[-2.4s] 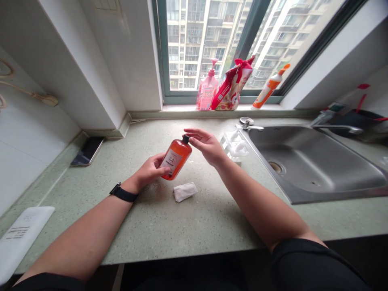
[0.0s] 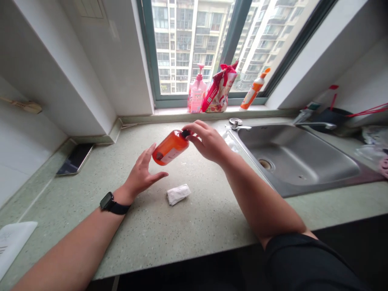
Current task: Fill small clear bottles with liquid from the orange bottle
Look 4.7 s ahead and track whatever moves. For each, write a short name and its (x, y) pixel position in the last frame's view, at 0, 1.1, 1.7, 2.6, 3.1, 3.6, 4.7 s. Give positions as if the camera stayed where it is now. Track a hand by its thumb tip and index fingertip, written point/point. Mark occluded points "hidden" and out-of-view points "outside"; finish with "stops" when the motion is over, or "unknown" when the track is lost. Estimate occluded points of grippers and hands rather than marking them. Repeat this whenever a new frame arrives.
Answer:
orange bottle: (170, 148) (209, 138) (209, 138) (209, 138) (209, 138) (209, 138) (161, 160)
black bottle cap: (185, 133) (214, 126) (214, 127) (214, 127) (214, 127) (214, 127) (172, 146)
left hand: (168, 172)/(158, 145) (162, 165)/(162, 153) (161, 163)/(160, 171) (162, 164)/(150, 175) (158, 156)/(158, 164) (158, 157)/(158, 160) (168, 172)/(157, 150)
right hand: (189, 136)/(182, 134) (217, 123)/(214, 118) (188, 139)/(184, 144) (183, 160)/(183, 166) (182, 163)/(179, 164) (225, 109)/(223, 104) (167, 149)/(172, 150)

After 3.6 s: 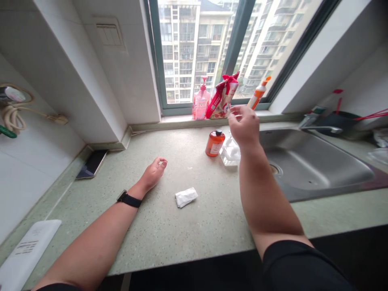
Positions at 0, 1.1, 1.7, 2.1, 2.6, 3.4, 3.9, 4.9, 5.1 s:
orange bottle: (215, 144) (170, 164) (168, 161) (167, 159) (168, 160) (165, 159) (159, 155) stops
black bottle cap: (218, 133) (180, 151) (175, 154) (175, 153) (178, 153) (180, 149) (197, 151) (195, 156) (195, 156)
left hand: (166, 162)/(166, 164) (176, 176)/(165, 155) (172, 170)/(164, 154) (169, 168)/(162, 153) (169, 168)/(163, 153) (169, 167)/(160, 152) (165, 164)/(154, 152) (167, 171)/(167, 162) (169, 173)/(173, 171)
right hand: (228, 117)/(226, 111) (175, 154)/(180, 155) (177, 155)/(171, 155) (178, 156)/(175, 151) (175, 156)/(179, 152) (180, 150)/(173, 150) (195, 153)/(195, 151) (224, 145)/(231, 143) (230, 155)/(231, 150)

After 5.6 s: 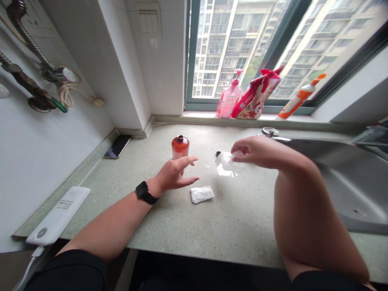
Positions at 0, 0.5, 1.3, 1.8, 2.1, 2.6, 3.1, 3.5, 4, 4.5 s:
small clear square bottle: (227, 166) (199, 172) stops
white pump dispenser top: (236, 154) (203, 163) (204, 162) (204, 163) (203, 163) (203, 162) (203, 160) (206, 156) (214, 153) (214, 152)
right hand: (234, 160)/(235, 159) (203, 167)/(199, 165) (201, 170)/(194, 162) (203, 172)/(196, 146) (211, 163)/(198, 142) (208, 161)/(197, 141) (197, 165)/(197, 157) (204, 162)/(195, 156) (211, 158)/(208, 154) (212, 157)/(209, 153)

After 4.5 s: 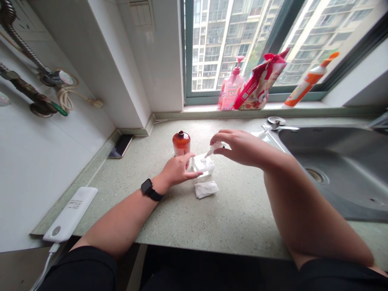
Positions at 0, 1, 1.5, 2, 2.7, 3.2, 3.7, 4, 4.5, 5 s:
orange bottle: (181, 145) (181, 145) (181, 145) (181, 145) (181, 145) (181, 145) (182, 148) (186, 149) (189, 148) (191, 150)
small clear square bottle: (204, 167) (203, 167) (203, 166) (203, 166) (203, 166) (203, 167) (205, 166) (214, 150) (219, 128) (220, 137)
white pump dispenser top: (216, 146) (248, 138) (244, 150) (238, 152) (236, 153) stops
left hand: (203, 174)/(195, 157) (201, 174)/(195, 159) (202, 173)/(195, 158) (202, 174)/(195, 158) (201, 172)/(192, 156) (185, 150)/(170, 135) (189, 156)/(181, 143) (191, 157)/(183, 143) (194, 160)/(186, 142) (196, 161)/(188, 142)
right hand: (214, 151)/(211, 148) (243, 138)/(243, 137) (239, 153)/(240, 149) (236, 156)/(234, 148) (217, 165)/(218, 145) (206, 175)/(201, 156) (207, 173)/(205, 157) (213, 160)/(215, 142) (223, 140)/(222, 117) (224, 148)/(220, 128)

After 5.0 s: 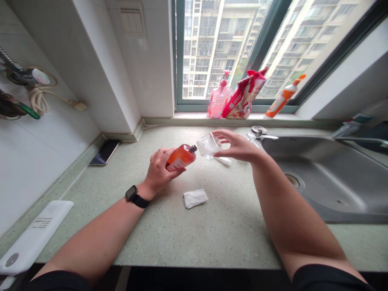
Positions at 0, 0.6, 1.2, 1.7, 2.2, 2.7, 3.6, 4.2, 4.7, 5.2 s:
right hand: (213, 156)/(209, 136) (210, 158)/(205, 140) (209, 157)/(204, 138) (209, 155)/(202, 136) (211, 152)/(202, 132) stops

